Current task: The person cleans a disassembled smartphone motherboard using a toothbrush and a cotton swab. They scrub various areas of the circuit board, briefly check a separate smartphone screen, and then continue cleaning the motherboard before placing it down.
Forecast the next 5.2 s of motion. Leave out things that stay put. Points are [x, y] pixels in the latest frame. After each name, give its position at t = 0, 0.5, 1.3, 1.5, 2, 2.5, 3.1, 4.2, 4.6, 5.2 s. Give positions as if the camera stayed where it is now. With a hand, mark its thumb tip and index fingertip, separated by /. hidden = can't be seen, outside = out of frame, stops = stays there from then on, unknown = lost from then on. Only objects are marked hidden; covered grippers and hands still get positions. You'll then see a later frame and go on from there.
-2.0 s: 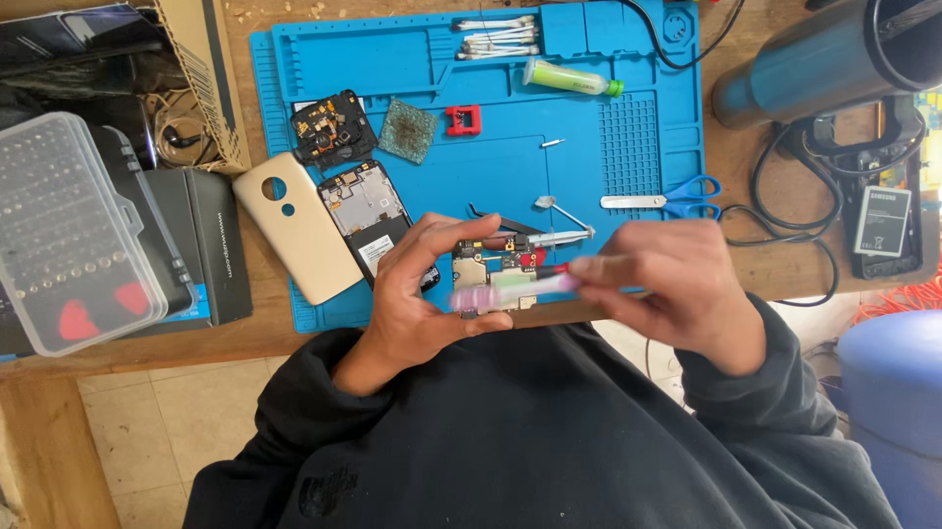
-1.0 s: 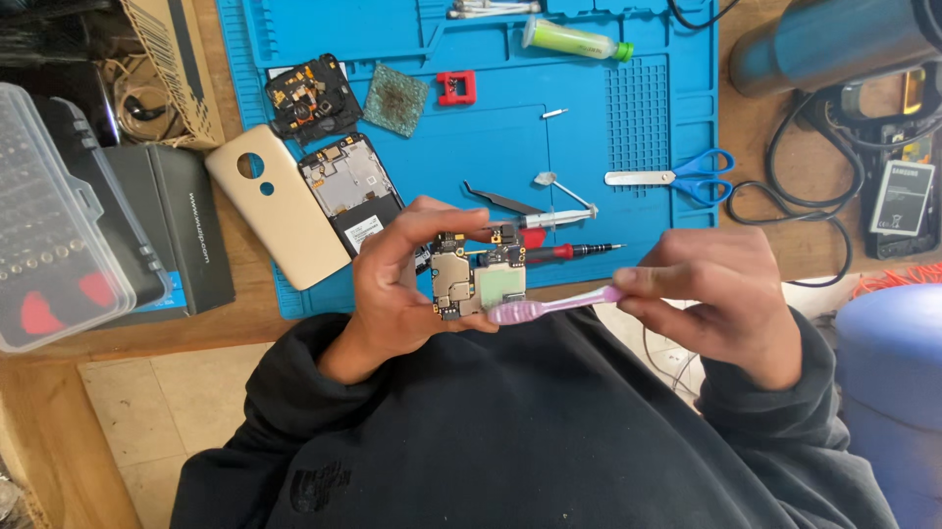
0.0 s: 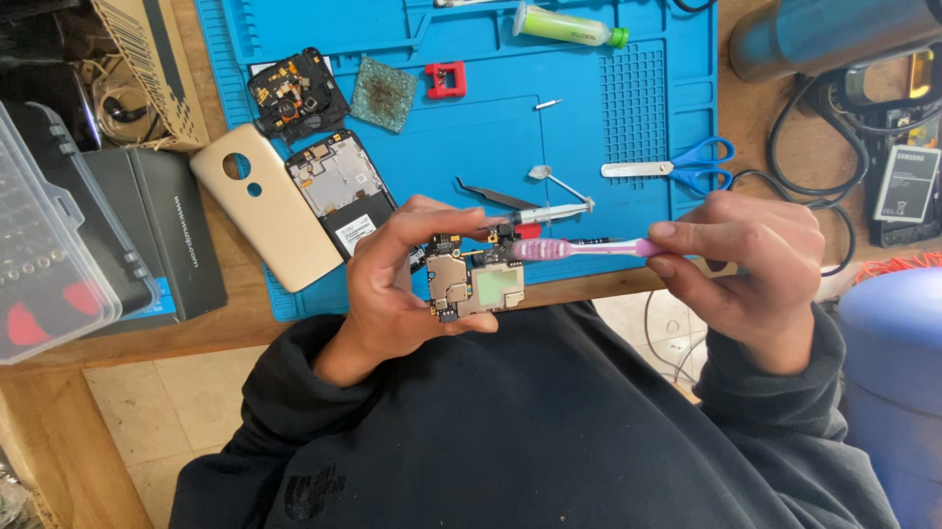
pink toothbrush: [589, 248] [577, 252] [525, 238] [522, 250] [541, 240] [517, 255] [557, 228] [545, 274] [577, 230] [549, 283]
right hand: [647, 251]/[667, 231] [640, 258]/[652, 236] [585, 250]/[599, 232] [581, 258]/[589, 236] [603, 247]/[616, 231] [579, 263]/[581, 236] [615, 234]/[634, 218] [608, 281]/[613, 254] [631, 237]/[649, 221] [612, 288]/[614, 264]

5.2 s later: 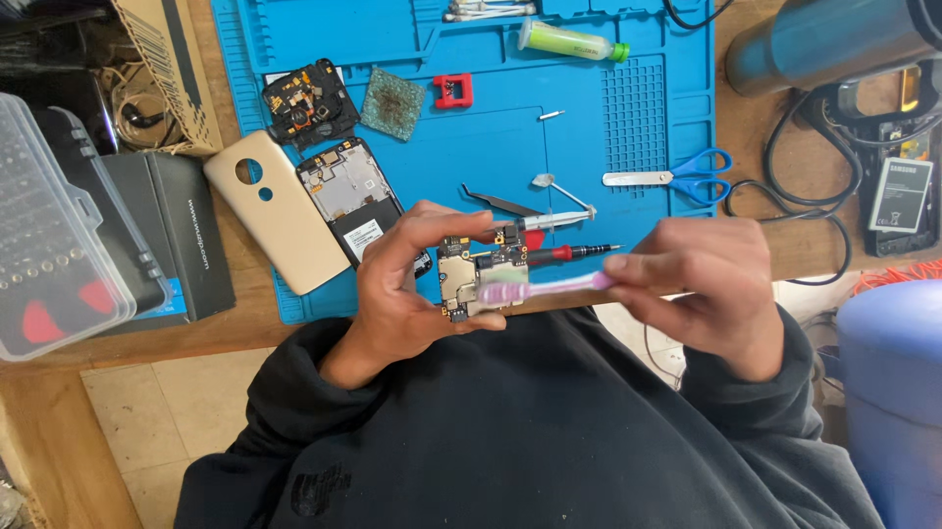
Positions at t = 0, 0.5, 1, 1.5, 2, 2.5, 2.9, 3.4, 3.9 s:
pink toothbrush: [552, 287] [541, 287] [562, 302] [581, 251] stops
right hand: [613, 292]/[615, 269] [608, 291]/[605, 267] [616, 301]/[619, 279] [632, 257]/[650, 240] stops

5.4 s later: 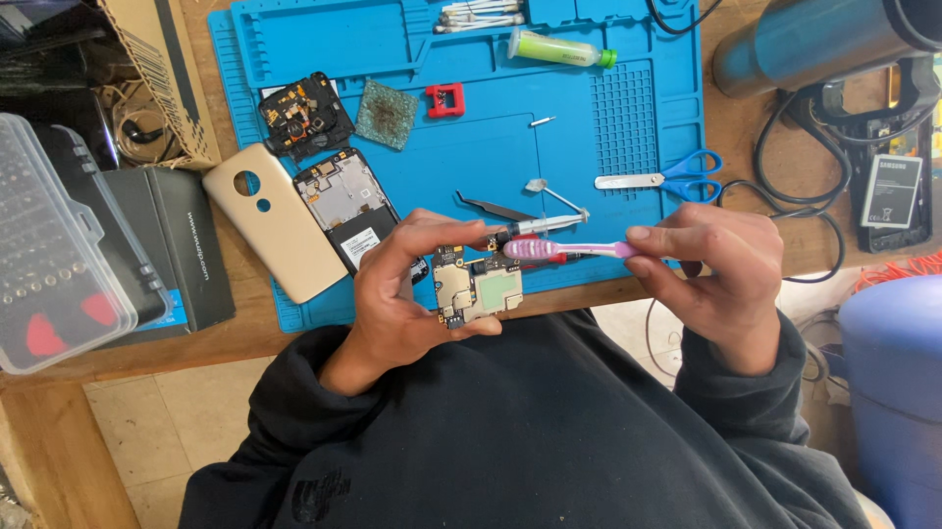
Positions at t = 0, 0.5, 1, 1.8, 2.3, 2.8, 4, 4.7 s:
pink toothbrush: [575, 250] [548, 257] [520, 261] [545, 256] [543, 258] [542, 257] [540, 247] [526, 309]
right hand: [623, 257]/[638, 239] [598, 260]/[614, 245] [571, 269]/[585, 249] [597, 263]/[614, 242] [594, 262]/[611, 243] [595, 263]/[608, 243] [593, 251]/[594, 232] [580, 297]/[575, 282]

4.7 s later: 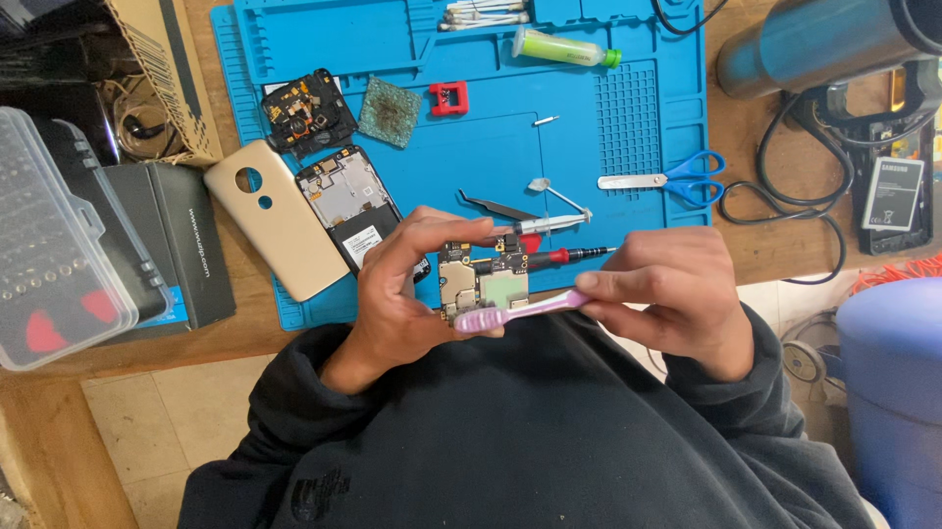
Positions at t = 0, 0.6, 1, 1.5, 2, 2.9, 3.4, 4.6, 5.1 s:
pink toothbrush: [527, 310] [575, 259] [514, 314] [543, 256] [543, 265] [609, 240] [598, 242] stops
right hand: [581, 298]/[577, 283] [619, 261]/[639, 247] [570, 311]/[570, 284] [599, 259]/[614, 241] [598, 271]/[613, 252] [657, 253]/[679, 232] [648, 255]/[668, 232] stops

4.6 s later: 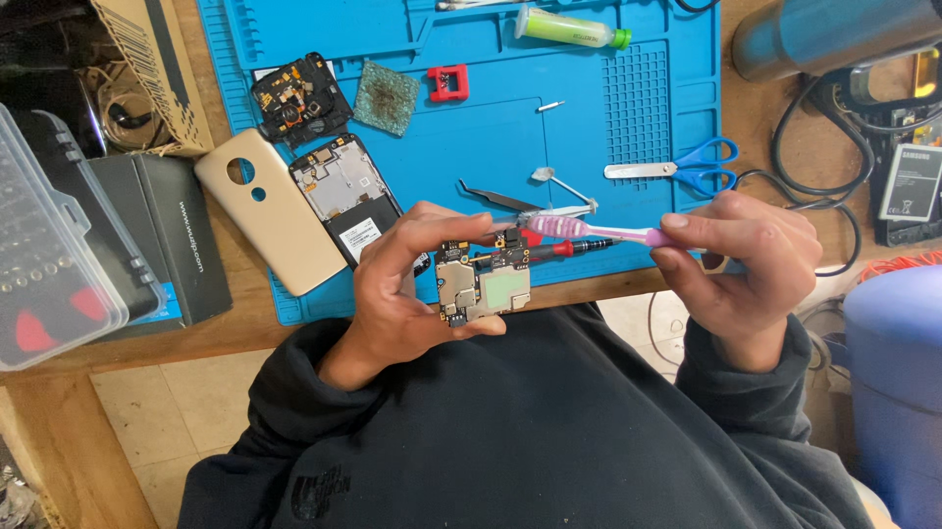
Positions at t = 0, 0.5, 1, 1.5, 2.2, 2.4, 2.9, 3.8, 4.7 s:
pink toothbrush: [602, 231] [602, 229] [601, 230] [568, 277] [575, 289] [581, 287] [599, 276] [585, 294] [552, 253]
right hand: [657, 245]/[676, 222] [655, 246]/[677, 220] [655, 244]/[675, 222] [627, 280]/[636, 257] [635, 287]/[641, 263] [640, 285]/[650, 260] [656, 275]/[672, 253] [646, 289]/[652, 265] [606, 255]/[628, 240]

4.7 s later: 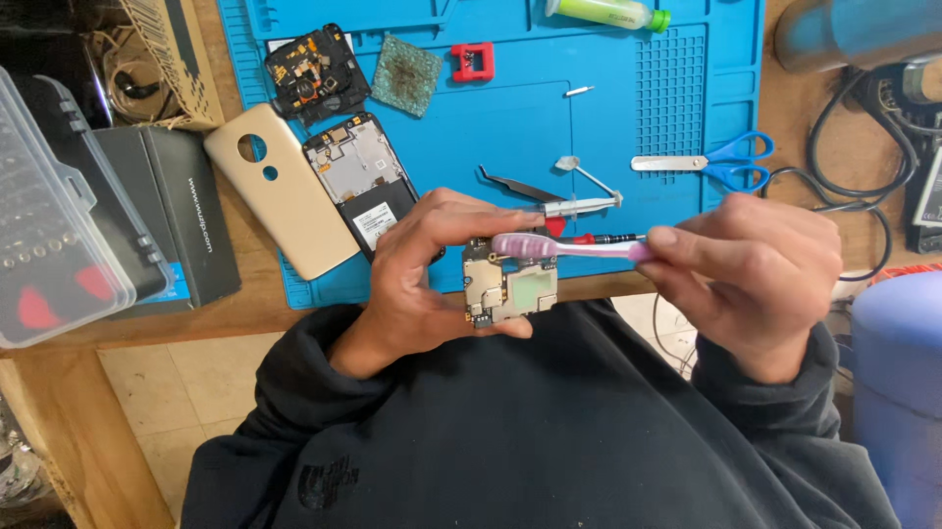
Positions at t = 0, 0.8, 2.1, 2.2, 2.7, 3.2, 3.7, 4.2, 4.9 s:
pink toothbrush: [577, 248] [579, 279] [577, 254] [573, 258] [569, 255] [579, 248] [573, 254] [606, 263] [559, 276]
right hand: [635, 254]/[660, 239] [642, 282]/[659, 254] [641, 258]/[661, 238] [634, 266]/[655, 240] [634, 259]/[654, 238] [637, 252]/[663, 236] [635, 262]/[659, 239] [665, 273]/[683, 247] [618, 281]/[631, 255]

